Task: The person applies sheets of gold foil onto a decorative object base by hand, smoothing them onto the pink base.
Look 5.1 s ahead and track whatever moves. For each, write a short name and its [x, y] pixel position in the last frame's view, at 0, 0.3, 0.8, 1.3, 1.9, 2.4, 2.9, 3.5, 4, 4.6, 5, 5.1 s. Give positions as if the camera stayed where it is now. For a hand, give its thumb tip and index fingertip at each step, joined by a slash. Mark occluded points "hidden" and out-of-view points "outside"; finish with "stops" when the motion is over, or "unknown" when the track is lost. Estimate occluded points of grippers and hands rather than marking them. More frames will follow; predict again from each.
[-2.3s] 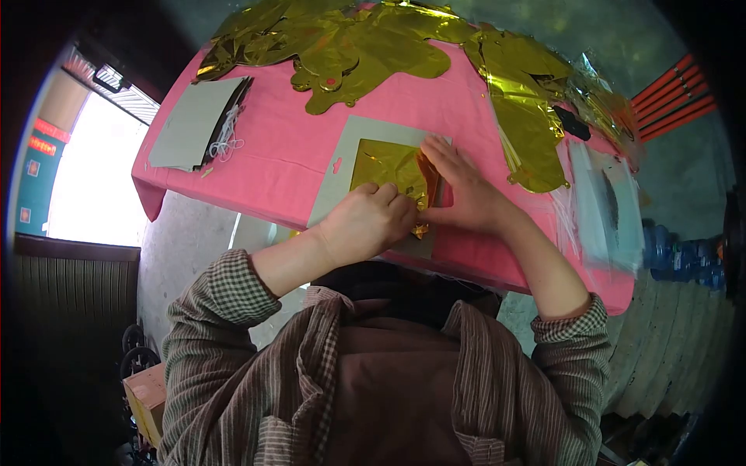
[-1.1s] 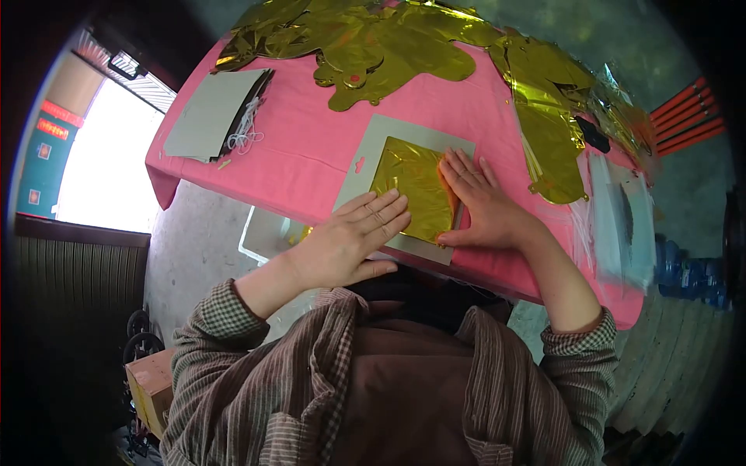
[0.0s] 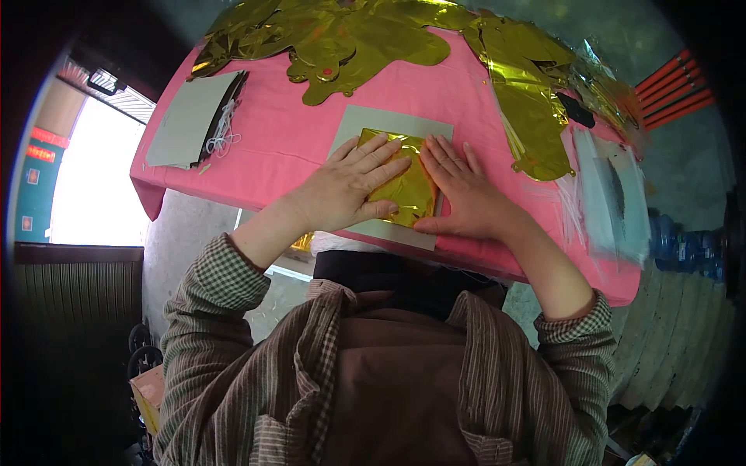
thin clear straw: hidden hidden hidden [505, 125] [463, 120] [425, 139] hidden hidden hidden hidden hidden hidden
left hand: [391, 207]/[403, 157] [363, 217]/[375, 140] [418, 213]/[431, 155] unknown

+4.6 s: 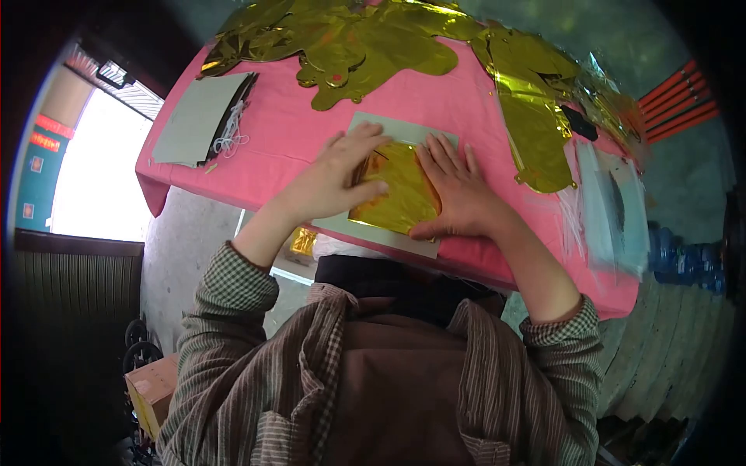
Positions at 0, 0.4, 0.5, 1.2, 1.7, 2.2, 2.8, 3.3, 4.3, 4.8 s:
folded gold foil balloon: [396, 189] [394, 186] [395, 187] [391, 157] [387, 163] [392, 184] hidden hidden [380, 186] hidden
clear plastic bag with printed text: hidden hidden hidden hidden [622, 215] [305, 116] [257, 177] [261, 173] [255, 175] [262, 174]
left hand: [383, 193]/[389, 141] [347, 204]/[347, 174] [349, 208]/[350, 177] [532, 191]/[538, 186] [600, 199]/[604, 196] [271, 117]/[270, 108] [280, 211]/[290, 184] [276, 229]/[289, 209] [301, 237]/[306, 221] [313, 160]/[297, 153]
right hand: [414, 236]/[424, 145] [415, 239]/[424, 145] [415, 239]/[424, 145] [415, 226]/[423, 154] [418, 180]/[424, 143] [412, 234]/[423, 145] unknown

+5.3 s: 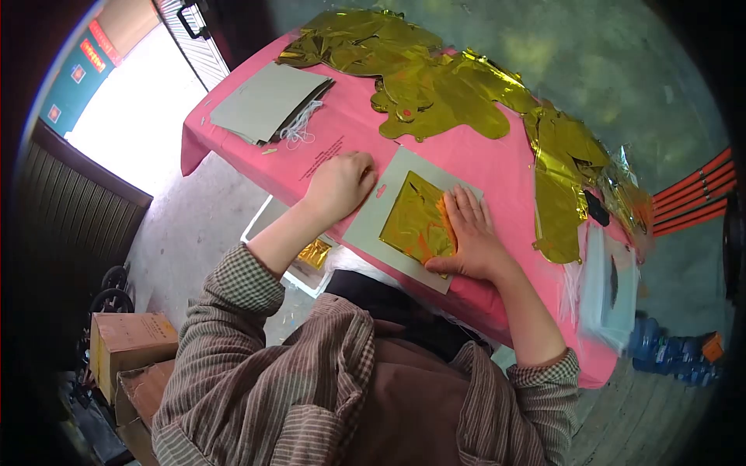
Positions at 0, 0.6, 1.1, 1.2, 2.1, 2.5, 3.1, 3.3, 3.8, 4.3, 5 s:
clear plastic bag with printed text: [324, 171] [329, 176] [330, 180] [330, 179] [349, 184] [348, 181] [348, 183] [348, 183] [350, 175] [356, 173] [362, 177]
left hand: [374, 176]/[365, 173] [365, 202]/[358, 197] [380, 207]/[373, 203] [381, 202]/[372, 197] [417, 206]/[412, 195] [405, 213]/[405, 196] [402, 204]/[402, 194] [400, 213]/[402, 193] [400, 208]/[401, 193] [402, 205]/[405, 190] [409, 218]/[405, 204]

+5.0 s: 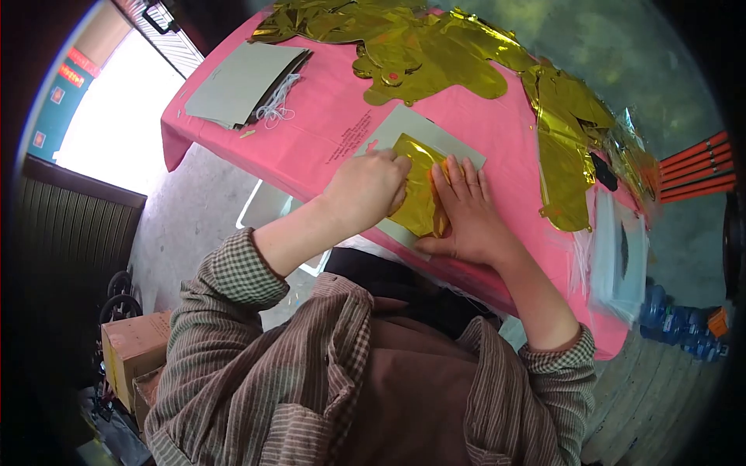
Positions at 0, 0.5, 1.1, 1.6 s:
clear plastic bag with printed text: [345, 149] [348, 151] [350, 151] [366, 143]
left hand: [401, 190]/[396, 175] [410, 214]/[410, 176] [401, 212]/[413, 165] [410, 184]/[419, 146]

